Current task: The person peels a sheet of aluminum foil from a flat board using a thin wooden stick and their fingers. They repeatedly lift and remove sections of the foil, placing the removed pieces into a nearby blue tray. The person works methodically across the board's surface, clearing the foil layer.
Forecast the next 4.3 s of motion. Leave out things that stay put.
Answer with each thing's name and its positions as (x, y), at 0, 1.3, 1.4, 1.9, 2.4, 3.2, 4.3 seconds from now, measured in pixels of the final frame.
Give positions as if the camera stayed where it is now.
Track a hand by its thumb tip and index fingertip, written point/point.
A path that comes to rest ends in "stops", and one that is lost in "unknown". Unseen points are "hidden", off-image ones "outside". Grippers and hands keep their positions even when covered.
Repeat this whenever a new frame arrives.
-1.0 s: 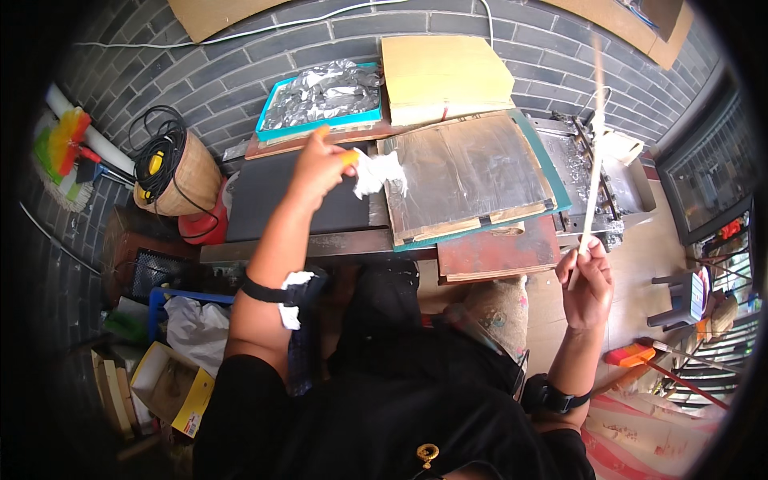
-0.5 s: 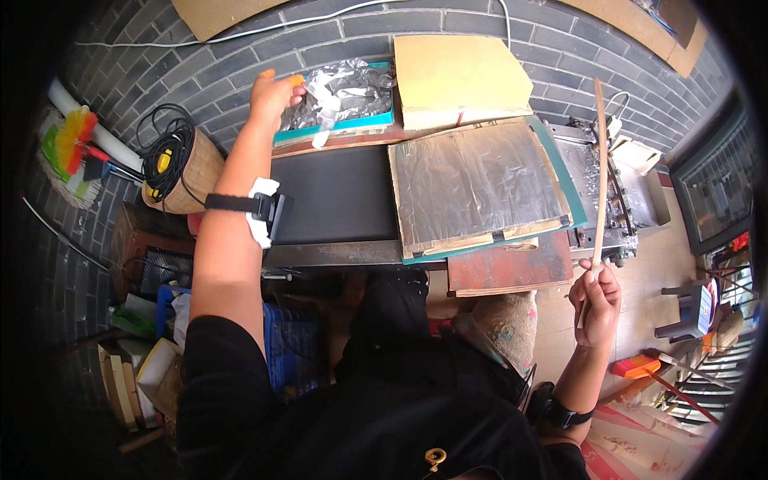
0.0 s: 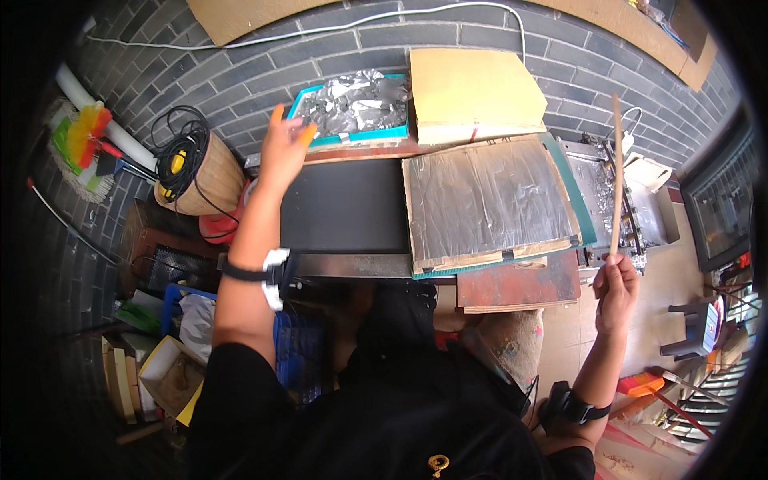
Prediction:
thin wooden stick: (618, 190) (574, 148) (573, 147) (574, 149) (551, 172) (558, 198) hidden
foil-coated yellow paper sheet: hidden (725, 241) (725, 241) (725, 241) (725, 241) (661, 200) (689, 227)
left hand: (314, 128)/(280, 108) (264, 216)/(244, 208) (262, 216)/(243, 208) (263, 217)/(245, 209) (266, 217)/(245, 208) (267, 227)/(248, 217) (517, 287)/(504, 197)
right hand: (611, 257)/(604, 258) (586, 201)/(583, 215) (586, 200)/(582, 215) (587, 202)/(583, 215) (575, 213)/(578, 215) (624, 226)/(630, 224) (656, 116)/(638, 111)

